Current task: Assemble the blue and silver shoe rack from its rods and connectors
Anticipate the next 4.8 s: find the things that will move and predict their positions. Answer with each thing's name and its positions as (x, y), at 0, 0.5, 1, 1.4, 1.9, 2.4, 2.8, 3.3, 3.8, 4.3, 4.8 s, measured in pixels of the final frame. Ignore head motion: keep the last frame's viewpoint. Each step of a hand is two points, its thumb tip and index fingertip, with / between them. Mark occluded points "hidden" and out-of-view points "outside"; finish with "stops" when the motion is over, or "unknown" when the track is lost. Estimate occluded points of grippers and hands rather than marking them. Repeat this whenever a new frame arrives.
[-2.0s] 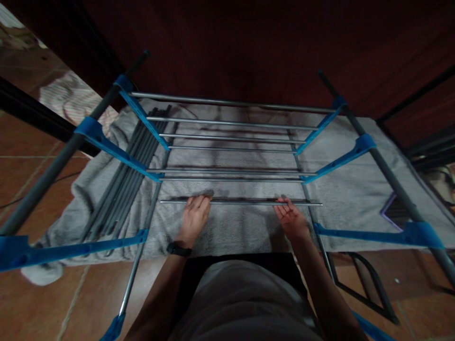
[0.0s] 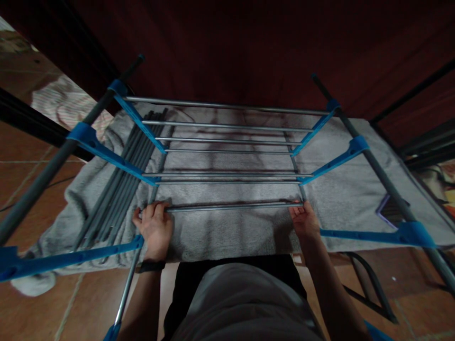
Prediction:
left hand: (165, 215)/(169, 206) (166, 216)/(169, 209) (167, 217)/(170, 210) (168, 215)/(171, 210) (170, 216)/(173, 210) (171, 214)/(176, 209) (172, 215)/(178, 212) (175, 215)/(179, 211) (175, 215)/(179, 212) (176, 215)/(179, 210) (177, 215)/(180, 207)

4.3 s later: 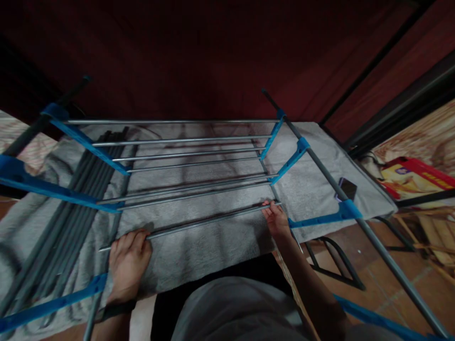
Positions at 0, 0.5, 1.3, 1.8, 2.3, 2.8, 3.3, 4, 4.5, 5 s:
left hand: (146, 242)/(150, 235) (148, 241)/(151, 232) (150, 241)/(151, 234) (156, 240)/(153, 242) (159, 239)/(157, 242) (158, 237)/(154, 242) stops

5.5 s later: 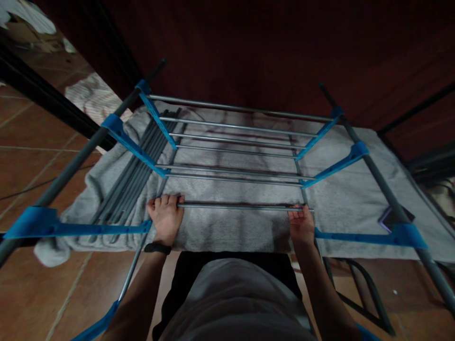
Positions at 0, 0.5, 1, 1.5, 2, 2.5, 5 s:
left hand: (182, 201)/(178, 203) (179, 199)/(175, 202) (179, 200)/(176, 202) (179, 200)/(177, 201) (180, 200)/(178, 202) (180, 201)/(179, 202) (155, 201)/(155, 197)

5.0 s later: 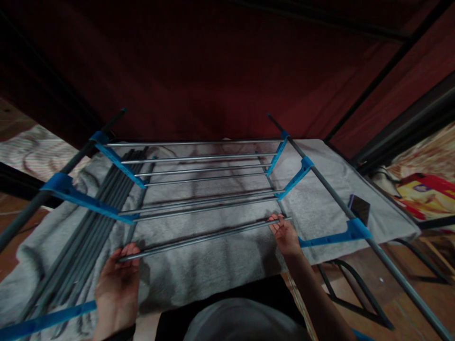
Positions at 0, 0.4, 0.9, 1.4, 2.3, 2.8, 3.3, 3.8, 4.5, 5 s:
left hand: (122, 257)/(122, 253) (131, 250)/(133, 246) (136, 250)/(133, 249) unknown
right hand: (279, 218)/(280, 217) (278, 220)/(279, 220) (278, 219)/(279, 221) (280, 219)/(285, 217) (296, 217)/(295, 217) (298, 212)/(297, 212) (300, 213)/(300, 214) (304, 213)/(302, 214) (304, 210)/(301, 215) (285, 214)/(286, 213)

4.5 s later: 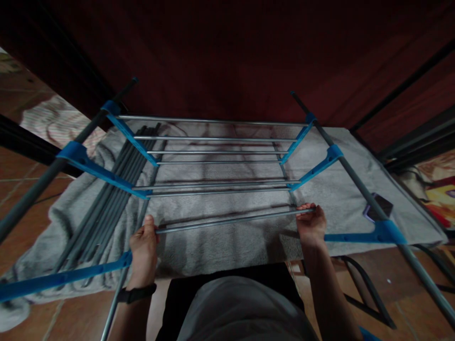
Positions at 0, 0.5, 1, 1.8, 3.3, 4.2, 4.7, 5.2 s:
silver metal rod: (230, 220) (224, 216) (222, 215) (226, 216) (234, 210) (244, 207) (226, 210) (217, 213)
left hand: (149, 218)/(157, 233) (145, 220)/(146, 226) (169, 220)/(168, 218) (215, 232)/(214, 230) (202, 227)/(205, 217) (205, 223)/(207, 215) (201, 224)/(200, 217) (203, 224)/(204, 215)
right hand: (318, 204)/(314, 208) (296, 206)/(298, 204) (267, 213)/(269, 208) (272, 209)/(274, 214) (245, 210)/(244, 204) (253, 209)/(254, 202) stops

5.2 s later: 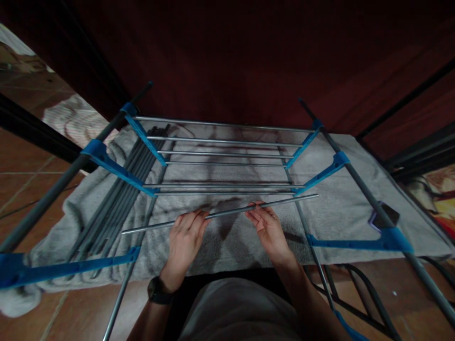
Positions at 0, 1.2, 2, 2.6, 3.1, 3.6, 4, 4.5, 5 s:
silver metal rod: (223, 213) (227, 211) (233, 207) (233, 206) (233, 206) (232, 206) (233, 203) (235, 199) (228, 192)
left hand: (209, 223)/(210, 214) (206, 224)/(204, 217) (206, 224)/(206, 217) (206, 223)/(207, 215) (206, 223)/(206, 216) (206, 222)/(206, 214) (205, 221)/(206, 213) (207, 216)/(207, 208) (200, 204)/(202, 195)
right hand: (257, 208)/(259, 205) (273, 201)/(272, 199) (275, 193)/(274, 194) (275, 193)/(274, 193) (275, 192)/(274, 193) (275, 192)/(274, 192) (275, 190)/(275, 189) (281, 184)/(281, 182) (282, 180)/(282, 178)

